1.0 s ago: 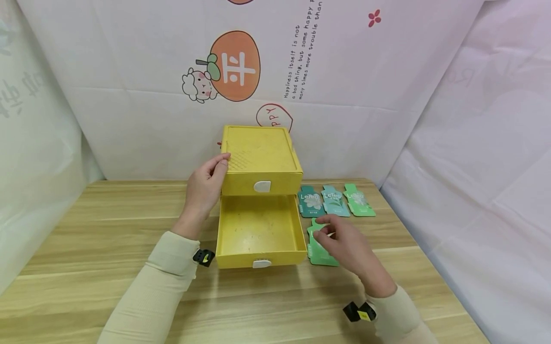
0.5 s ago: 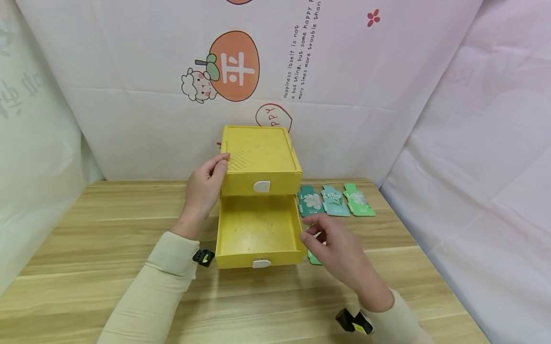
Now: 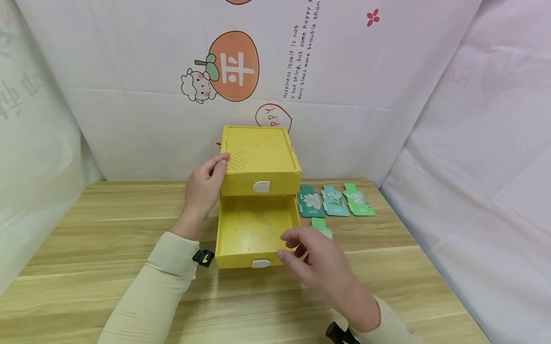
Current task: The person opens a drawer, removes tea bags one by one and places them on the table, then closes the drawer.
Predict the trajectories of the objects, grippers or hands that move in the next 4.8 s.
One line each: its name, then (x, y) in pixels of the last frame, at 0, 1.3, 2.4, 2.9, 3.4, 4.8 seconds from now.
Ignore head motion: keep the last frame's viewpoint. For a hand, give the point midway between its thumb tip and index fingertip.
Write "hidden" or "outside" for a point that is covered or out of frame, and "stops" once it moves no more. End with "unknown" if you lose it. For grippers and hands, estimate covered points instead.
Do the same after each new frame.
yellow drawer with white handle: (260, 237) (260, 237) (256, 215) (252, 208) (252, 206) (257, 204)
right hand: (286, 249) (264, 266) (265, 225) (265, 209) (265, 205) (265, 219)

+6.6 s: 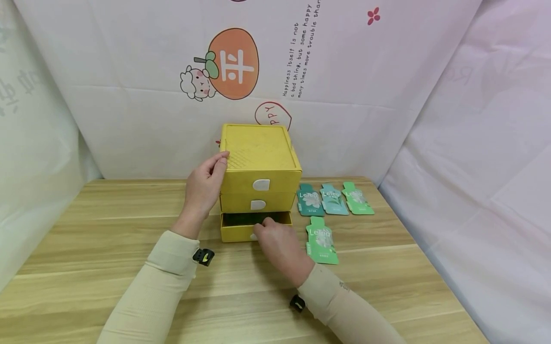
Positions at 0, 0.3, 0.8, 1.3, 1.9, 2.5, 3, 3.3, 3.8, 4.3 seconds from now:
yellow drawer with white handle: (255, 227) (256, 230) (256, 235) (257, 238) (257, 241) (259, 244) (259, 248) (259, 249) (260, 253) (260, 256)
right hand: (264, 233) (266, 239) (269, 248) (269, 253) (270, 258) (271, 265) (270, 271) (270, 275) (273, 282) (273, 287)

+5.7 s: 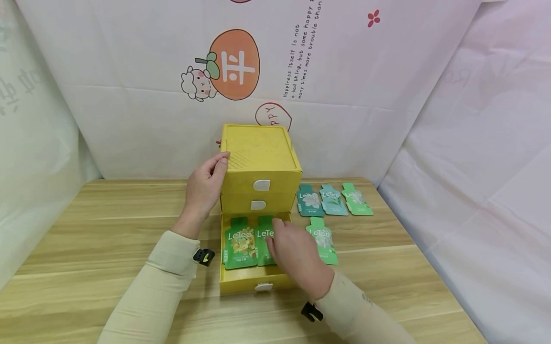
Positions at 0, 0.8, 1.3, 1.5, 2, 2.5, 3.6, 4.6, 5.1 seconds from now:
plain green LeTea tea bag: (265, 243) (262, 241) (263, 240) (263, 240) (265, 240) (268, 242) (290, 241) (336, 221) (349, 231)
right hand: (278, 236) (274, 244) (274, 243) (274, 244) (276, 242) (273, 237) (295, 230) (347, 209) (361, 221)

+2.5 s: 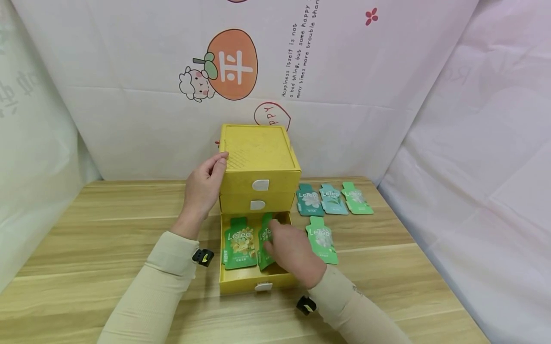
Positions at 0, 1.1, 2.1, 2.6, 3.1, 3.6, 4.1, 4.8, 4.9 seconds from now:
plain green LeTea tea bag: (266, 242) (288, 241) (335, 220) (348, 230) (350, 238) (346, 236) (348, 237) stops
right hand: (273, 237) (295, 230) (346, 209) (360, 220) (363, 229) (357, 227) (359, 229) (362, 237) (363, 237)

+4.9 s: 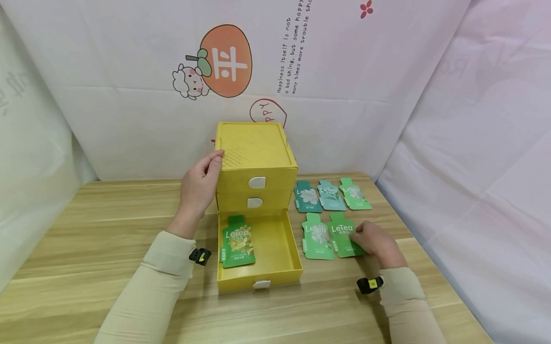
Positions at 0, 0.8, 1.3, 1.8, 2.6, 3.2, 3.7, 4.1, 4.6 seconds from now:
right hand: (361, 233) (356, 225) (335, 210) (298, 214) (263, 238) (258, 248) (252, 250) (253, 248) (252, 240)

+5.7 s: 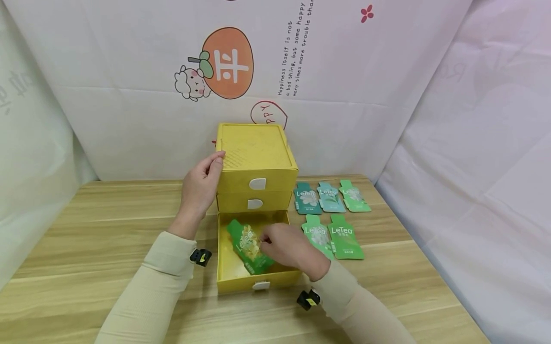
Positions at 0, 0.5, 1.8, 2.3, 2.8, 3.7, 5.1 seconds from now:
green tea bag with yellow flowers: (251, 247) (257, 245) (288, 218) (319, 201) (348, 201) (372, 228) (374, 236)
right hand: (273, 248) (278, 244) (308, 219) (339, 205) (366, 202) (390, 228) (391, 241)

